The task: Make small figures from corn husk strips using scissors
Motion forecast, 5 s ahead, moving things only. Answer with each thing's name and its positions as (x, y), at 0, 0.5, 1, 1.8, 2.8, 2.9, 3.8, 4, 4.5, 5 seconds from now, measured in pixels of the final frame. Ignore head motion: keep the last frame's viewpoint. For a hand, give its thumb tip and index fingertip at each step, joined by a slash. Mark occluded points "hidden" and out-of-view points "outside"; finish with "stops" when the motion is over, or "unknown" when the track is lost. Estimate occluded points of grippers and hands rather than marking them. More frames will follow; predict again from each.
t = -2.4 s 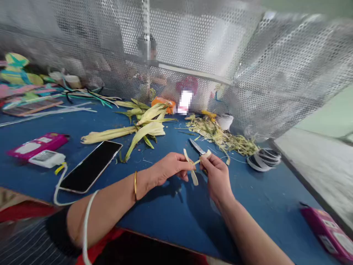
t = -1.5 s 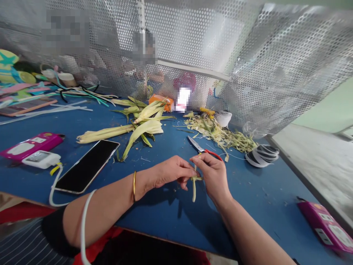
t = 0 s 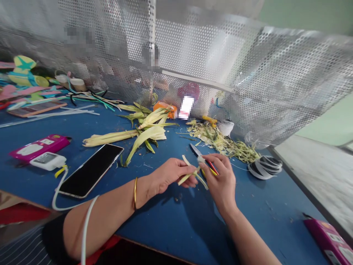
knotted corn husk strips: (195, 172) (191, 160) (191, 163) (191, 164) (190, 161) (189, 161) (190, 175) (192, 170) (190, 166) (189, 164)
left hand: (203, 168)/(198, 176) (197, 164)/(194, 162) (194, 167)/(194, 160) (196, 165)/(194, 168) (190, 159)/(195, 157) (188, 159)/(194, 157) (199, 176)/(197, 176) (198, 164)/(196, 171) (194, 162)/(196, 166) (193, 167)/(194, 162)
right hand: (204, 163)/(203, 160) (187, 176)/(182, 172) (188, 182)/(177, 184) (194, 171)/(198, 184) (190, 171)/(195, 183) (192, 167)/(196, 180) (198, 163)/(197, 167) (213, 155)/(204, 157) (201, 159)/(196, 167) (189, 168)/(189, 169)

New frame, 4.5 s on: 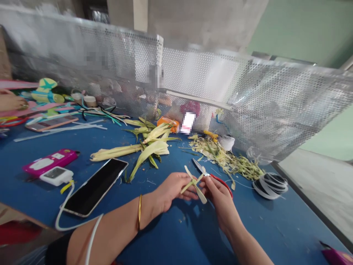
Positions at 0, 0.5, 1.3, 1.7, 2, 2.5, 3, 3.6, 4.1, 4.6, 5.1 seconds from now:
left hand: (199, 178)/(200, 183) (197, 183)/(198, 179) (199, 181)/(198, 187) (196, 177)/(195, 185) (198, 177)/(200, 181) (196, 185)/(197, 179) (200, 183)/(199, 181) (194, 175)/(194, 184) (197, 176)/(197, 180) (203, 180)/(202, 180) (199, 182)/(198, 180)
right hand: (205, 176)/(200, 184) (194, 185)/(194, 185) (196, 185)/(193, 192) (195, 185)/(196, 194) (204, 177)/(200, 185) (192, 186)/(194, 181) (197, 182)/(199, 183) (199, 181)/(203, 187) (200, 182)/(200, 185) (202, 184)/(198, 186) (200, 186)/(197, 193)

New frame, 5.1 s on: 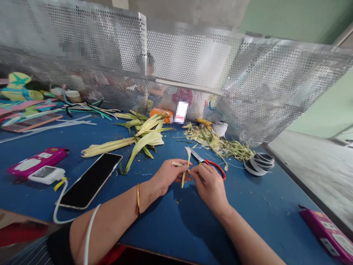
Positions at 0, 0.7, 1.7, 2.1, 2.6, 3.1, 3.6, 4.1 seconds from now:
knotted corn husk strips: (186, 169) (191, 177) (190, 173) (191, 174) (190, 177) (190, 178) (189, 169) (188, 167)
left hand: (192, 167)/(192, 166) (201, 180)/(196, 182) (197, 171)/(194, 171) (196, 172)/(196, 172) (199, 174)/(195, 180) (194, 173)/(191, 182) (194, 167)/(197, 169) (194, 170)/(195, 166)
right hand: (194, 171)/(191, 178) (193, 168)/(195, 175) (197, 166)/(195, 171) (198, 166)/(196, 167) (195, 167)/(193, 168) (199, 167)/(198, 171) (193, 171)/(189, 174) (183, 183)/(178, 182)

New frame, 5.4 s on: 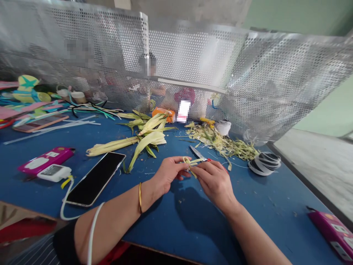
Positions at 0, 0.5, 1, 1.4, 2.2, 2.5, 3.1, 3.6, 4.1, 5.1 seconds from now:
knotted corn husk strips: (189, 164) (192, 168) (195, 168) (192, 163) (190, 163) (191, 164) (191, 162) (193, 166) (194, 166) (194, 170)
left hand: (192, 165)/(193, 160) (197, 170)/(198, 170) (198, 169)/(196, 164) (195, 164)/(193, 162) (195, 165)/(193, 164) (194, 164)/(193, 164) (193, 162)/(191, 165) (195, 168)/(196, 168) (196, 169)/(196, 167) (196, 174)/(197, 173)
right hand: (197, 171)/(189, 171) (199, 168)/(198, 172) (194, 167)/(196, 172) (195, 167)/(196, 168) (194, 172)/(190, 172) (198, 166)/(197, 170) (199, 168)/(199, 169) (199, 168)/(194, 171) (198, 166)/(198, 169) (197, 169)/(198, 171)

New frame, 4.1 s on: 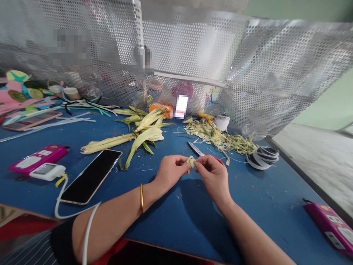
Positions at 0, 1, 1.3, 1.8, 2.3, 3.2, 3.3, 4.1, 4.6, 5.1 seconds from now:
knotted corn husk strips: (191, 162) (191, 166) (191, 165) (193, 168) (191, 163) (196, 176) (196, 175) (194, 169) (187, 159) (188, 159)
left hand: (193, 165)/(194, 163) (193, 170)/(195, 169) (190, 168)/(193, 169) (194, 171)/(196, 174) (193, 163)/(194, 166) (202, 180)/(198, 184) (203, 181)/(198, 184) (199, 174)/(196, 178) (190, 162)/(189, 167) (195, 160)/(192, 165)
right hand: (195, 162)/(195, 165) (195, 165)/(196, 167) (195, 165)/(195, 168) (196, 168)/(198, 168) (196, 163)/(195, 168) (194, 165)/(196, 169) (194, 164)/(196, 168) (199, 159)/(196, 160) (189, 170)/(181, 168) (190, 172)/(182, 173)

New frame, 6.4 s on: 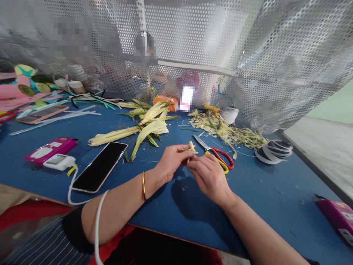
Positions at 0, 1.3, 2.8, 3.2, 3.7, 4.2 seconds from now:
knotted corn husk strips: (191, 149) (195, 159) (197, 165) (200, 170) (199, 169) (199, 159)
left hand: (200, 152)/(197, 149) (199, 153)/(199, 157) (202, 165)/(198, 166) (205, 173)/(202, 172) (204, 170)/(202, 175) (202, 154)/(201, 161)
right hand: (192, 168)/(187, 169) (199, 155)/(202, 158) (202, 156)/(202, 162) (197, 159)/(199, 161) (198, 156)/(202, 161) (205, 152)/(206, 157)

